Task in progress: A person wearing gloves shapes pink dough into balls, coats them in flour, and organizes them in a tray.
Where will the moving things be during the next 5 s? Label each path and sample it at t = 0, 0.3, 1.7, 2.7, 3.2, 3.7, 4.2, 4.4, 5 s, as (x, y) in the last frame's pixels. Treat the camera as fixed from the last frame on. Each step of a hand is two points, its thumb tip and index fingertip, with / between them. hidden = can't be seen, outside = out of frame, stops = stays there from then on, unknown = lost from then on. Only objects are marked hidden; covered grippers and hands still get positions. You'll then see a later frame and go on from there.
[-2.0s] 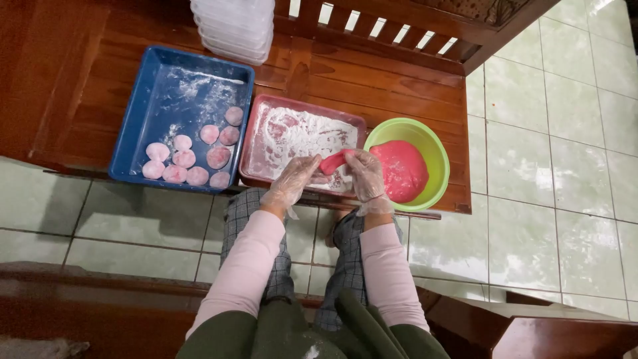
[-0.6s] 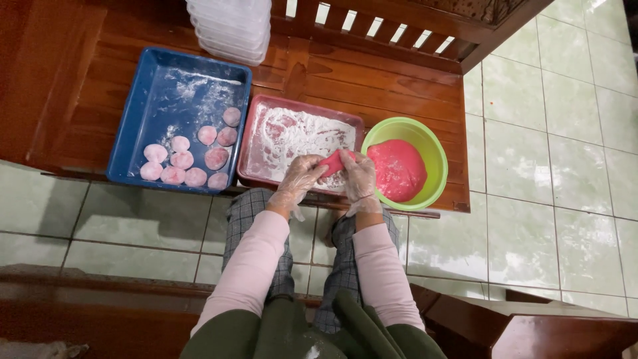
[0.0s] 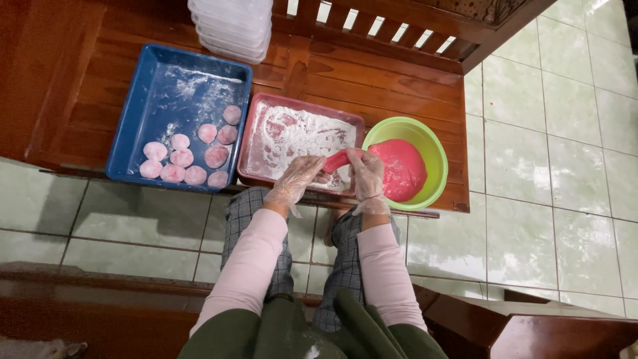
left hand: (326, 161)/(328, 166) (327, 152)/(327, 160) (336, 166)/(336, 169) (331, 151)/(332, 163) (331, 144)/(335, 146) (335, 154)/(334, 152) (312, 144)/(316, 145) (311, 144)/(312, 147) (330, 149)/(332, 150)
right hand: (351, 147)/(350, 153) (324, 171)/(322, 150) (362, 144)/(363, 156) (322, 157)/(327, 151) (327, 153)/(334, 143) (328, 152)/(335, 151) (358, 143)/(361, 151) (363, 143)/(366, 150) (327, 155)/(330, 145)

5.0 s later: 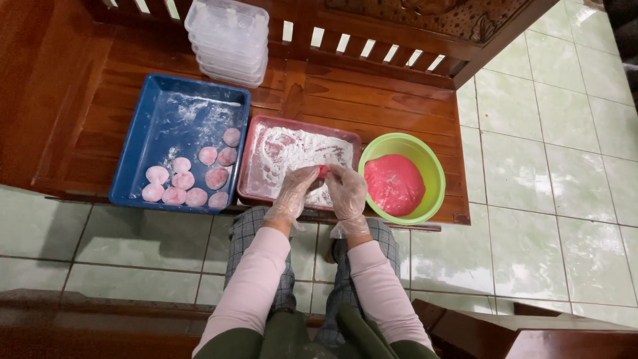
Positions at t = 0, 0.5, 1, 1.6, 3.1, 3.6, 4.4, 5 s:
left hand: (325, 169)/(327, 169) (322, 167)/(320, 166) (324, 169)/(323, 170) (309, 162)/(310, 166) (328, 174)/(327, 173) (317, 169)/(318, 170) (320, 175)/(314, 172) (328, 167)/(326, 160)
right hand: (323, 174)/(325, 165) (318, 173)/(326, 161) (332, 169)/(333, 172) (356, 162)/(361, 172) (323, 172)/(324, 168) (349, 161)/(353, 169) (331, 177)/(327, 168) (321, 173)/(327, 165)

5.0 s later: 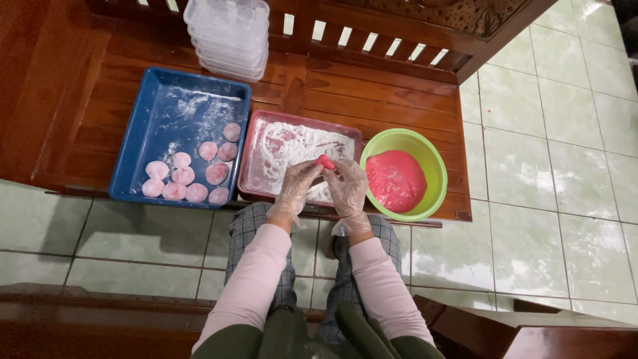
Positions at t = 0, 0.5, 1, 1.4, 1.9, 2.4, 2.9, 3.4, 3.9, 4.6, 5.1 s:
left hand: (329, 164)/(327, 156) (326, 168)/(321, 160) (316, 164)/(316, 162) (310, 163)/(311, 164) (324, 168)/(320, 162) (322, 167)/(321, 161) (332, 170)/(328, 167) (315, 163)/(316, 166) (309, 159)/(310, 162) (326, 167)/(325, 166) (327, 172)/(330, 173)
right hand: (321, 170)/(328, 161) (320, 171)/(324, 153) (343, 163)/(343, 160) (352, 161)/(357, 163) (329, 171)/(327, 157) (317, 175)/(328, 156) (320, 170)/(330, 169) (335, 163)/(339, 168) (346, 160)/(351, 167) (320, 177)/(337, 154) (323, 170)/(326, 169)

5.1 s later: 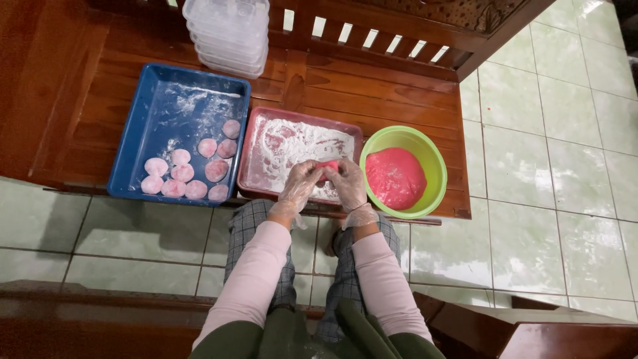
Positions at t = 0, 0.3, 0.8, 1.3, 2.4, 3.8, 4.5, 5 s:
left hand: (327, 169)/(330, 170) (322, 163)/(326, 166) (309, 156)/(315, 161) (326, 159)/(327, 158) (330, 168)/(331, 169) (332, 166)/(328, 168) (330, 163)/(328, 154) (321, 164)/(319, 160)
right hand: (324, 168)/(326, 166) (341, 158)/(341, 161) (358, 155)/(357, 157) (335, 169)/(333, 156) (337, 157)/(336, 163) (325, 168)/(331, 155) (325, 167)/(328, 150) (347, 156)/(347, 160)

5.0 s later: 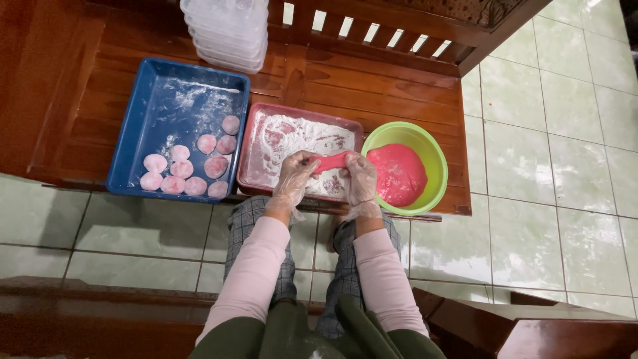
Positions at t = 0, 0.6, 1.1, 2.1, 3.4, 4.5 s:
small piece of pink dough: (332, 162) (332, 162) (320, 161) (327, 174) (358, 208) (351, 209)
left hand: (321, 161)/(319, 156) (323, 158)/(322, 156) (325, 161)/(321, 155) (323, 173)/(322, 167) (342, 205)/(345, 206) (356, 212)/(352, 205)
right hand: (347, 153)/(347, 157) (345, 151)/(344, 155) (326, 175)/(322, 156) (332, 170)/(334, 172) (375, 194)/(383, 197) (335, 229)/(343, 227)

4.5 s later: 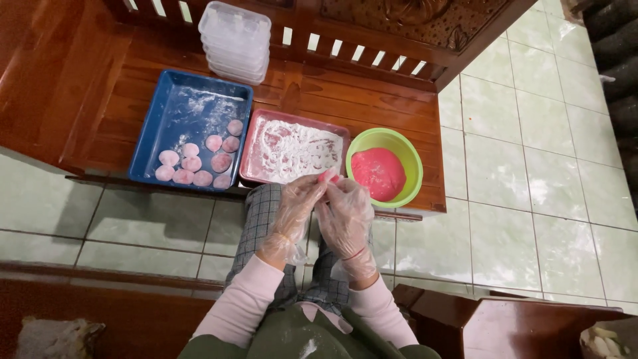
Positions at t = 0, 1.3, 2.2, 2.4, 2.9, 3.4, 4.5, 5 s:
small piece of pink dough: (329, 178) (332, 191) (334, 182) (330, 185) (335, 190) stops
left hand: (332, 180)/(331, 177) (322, 183)/(320, 185) (337, 190)/(333, 174) (342, 197)/(333, 179) (335, 191)/(336, 180) (325, 183)/(325, 179) (335, 187)/(331, 175) (337, 187)/(336, 171)
right hand: (317, 193)/(323, 193) (352, 184)/(350, 183) (333, 182)/(340, 175) (324, 192)/(343, 173) (330, 192)/(334, 175) (352, 180)/(353, 190) (327, 190)/(344, 171) (330, 187)/(337, 180)

